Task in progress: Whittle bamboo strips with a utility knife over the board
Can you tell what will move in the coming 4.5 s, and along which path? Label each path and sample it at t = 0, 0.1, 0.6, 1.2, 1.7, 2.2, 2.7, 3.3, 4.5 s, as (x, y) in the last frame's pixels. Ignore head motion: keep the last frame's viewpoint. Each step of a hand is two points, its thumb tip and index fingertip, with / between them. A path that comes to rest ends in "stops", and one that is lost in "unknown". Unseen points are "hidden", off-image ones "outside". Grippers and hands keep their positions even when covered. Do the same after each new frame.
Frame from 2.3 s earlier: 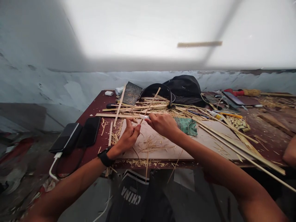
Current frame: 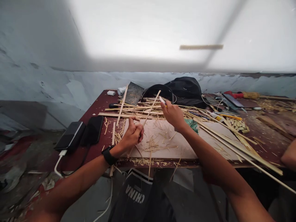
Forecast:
yellow utility knife: (167, 107) (168, 106) (168, 103) (182, 97) (156, 124) (164, 101) (167, 94) (171, 97) (166, 106)
thin bamboo strip: (146, 120) (143, 120) (148, 120) (151, 125) (148, 118) (145, 124) (146, 118) (149, 116) (150, 120)
left hand: (145, 124)/(138, 123) (144, 122)/(137, 122) (146, 124)/(140, 125) (149, 128)/(141, 128) (148, 124)/(139, 126) (147, 123)/(138, 125) (147, 125)/(139, 126) (147, 125)/(136, 125) (150, 130)/(138, 123)
right hand: (161, 102)/(164, 109) (160, 104)/(163, 109) (161, 100)/(165, 104) (175, 94)/(180, 98) (148, 123)/(154, 123) (158, 98)/(163, 101) (168, 91)/(173, 94) (165, 90)/(163, 97) (159, 102)/(160, 104)

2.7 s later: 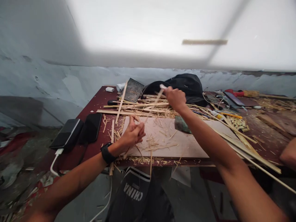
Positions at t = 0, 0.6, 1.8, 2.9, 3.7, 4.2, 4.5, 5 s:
yellow utility knife: (169, 92) (173, 95) (169, 104) (155, 117) (157, 108) (173, 97) (185, 96) (181, 98)
thin bamboo strip: (148, 117) (150, 115) (152, 118) (138, 100) (147, 105) (154, 113) stops
left hand: (149, 124)/(140, 125) (149, 124)/(137, 124) (152, 129)/(140, 122) (144, 118)/(131, 114) (145, 119)/(136, 117) (149, 126)/(141, 125) (149, 126)/(140, 122) (146, 128)/(139, 122)
right hand: (170, 89)/(175, 92) (168, 87)/(165, 95) (161, 100)/(162, 102) (147, 117)/(150, 119) (150, 108)/(154, 111) (170, 93)/(171, 98) (188, 87)/(180, 97) (174, 93)/(174, 97)

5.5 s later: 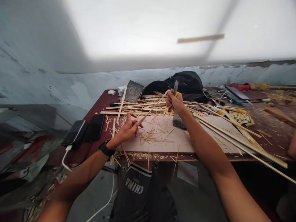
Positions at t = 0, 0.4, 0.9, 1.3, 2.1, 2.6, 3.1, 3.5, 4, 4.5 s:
yellow utility knife: (173, 95) (165, 100) (155, 106) (173, 95) (172, 97) (161, 101) (151, 109) (175, 97) (152, 110) (156, 106)
thin bamboo strip: (151, 110) (142, 123) (140, 123) (142, 125) (143, 127) (137, 128) (134, 127) (140, 125) (136, 127) (134, 128)
left hand: (143, 122)/(135, 119) (152, 114)/(141, 110) (148, 112)/(138, 111) (148, 116)/(140, 114) (149, 117)/(140, 116) (147, 114)/(137, 114) (144, 111)/(135, 112) (146, 114)/(138, 114) (146, 112)/(138, 114) (144, 112)/(139, 114)
right hand: (167, 90)/(169, 94) (158, 95)/(158, 102) (149, 105)/(154, 107) (168, 91)/(170, 97) (168, 92)/(170, 98) (155, 98)/(159, 102) (145, 108)/(151, 111) (170, 93)/(173, 99) (146, 107)/(150, 111) (151, 104)/(155, 109)

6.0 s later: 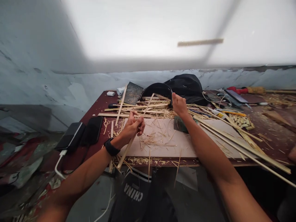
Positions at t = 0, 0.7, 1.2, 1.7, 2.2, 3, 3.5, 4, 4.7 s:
yellow utility knife: (175, 99) (164, 105) (162, 105) (158, 112) (172, 101) (188, 95) (189, 95) (185, 95) (182, 96)
thin bamboo strip: (137, 129) (147, 129) (147, 130) (128, 107) (138, 106) (152, 102) (152, 102) (153, 101) (152, 105)
left hand: (147, 117)/(140, 118) (148, 120)/(140, 117) (150, 125)/(141, 118) (126, 105)/(115, 106) (120, 102)/(110, 107) (126, 107)/(117, 106) (128, 107)/(119, 106) (135, 112)/(130, 106) (136, 115)/(132, 107)
right hand: (173, 93)/(173, 102) (156, 101)/(160, 103) (155, 102)/(157, 105) (149, 114)/(149, 116) (162, 101)/(165, 103) (183, 89)/(181, 93) (182, 89)/(182, 93) (175, 90)/(177, 95) (173, 91)/(174, 96)

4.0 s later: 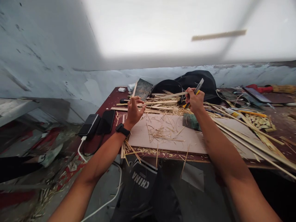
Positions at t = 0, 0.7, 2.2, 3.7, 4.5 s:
yellow utility knife: (195, 93) (192, 93) (194, 93) (172, 103) (158, 110)
thin bamboo strip: (162, 97) (161, 101) (163, 102) (150, 107) (152, 106)
left hand: (145, 107)/(140, 101) (145, 110)/(142, 101) (145, 109)/(144, 103) (153, 106)/(142, 101) (154, 106)/(142, 103)
right hand: (186, 87)/(187, 92) (184, 88)/(184, 93) (186, 87)/(186, 93) (165, 101)/(165, 103) (151, 110)/(156, 112)

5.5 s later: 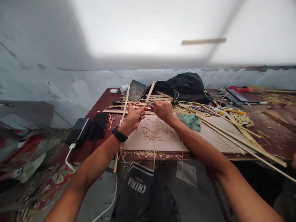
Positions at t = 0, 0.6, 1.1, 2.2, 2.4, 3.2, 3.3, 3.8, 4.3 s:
yellow utility knife: (156, 106) (156, 109) (155, 110) (157, 107) (161, 101) (163, 95) (162, 97) (161, 100) (158, 102)
thin bamboo strip: (145, 106) (146, 107) (144, 111) (148, 106) (148, 107) (147, 110) (147, 111) (150, 127) (142, 128)
left hand: (148, 106)/(137, 103) (150, 108)/(138, 106) (149, 107)/(138, 107) (151, 108)/(139, 107) (151, 109)/(139, 108) (152, 109)/(140, 108) (152, 109)/(141, 109) (155, 108)/(145, 106) (151, 105)/(140, 105)
right hand: (148, 106)/(154, 107) (149, 107)/(154, 110) (148, 107)/(153, 110) (148, 107)/(154, 108) (155, 99)/(160, 102) (158, 92)/(162, 95) (156, 93)/(160, 97) (156, 96)/(157, 102) (151, 98)/(153, 104)

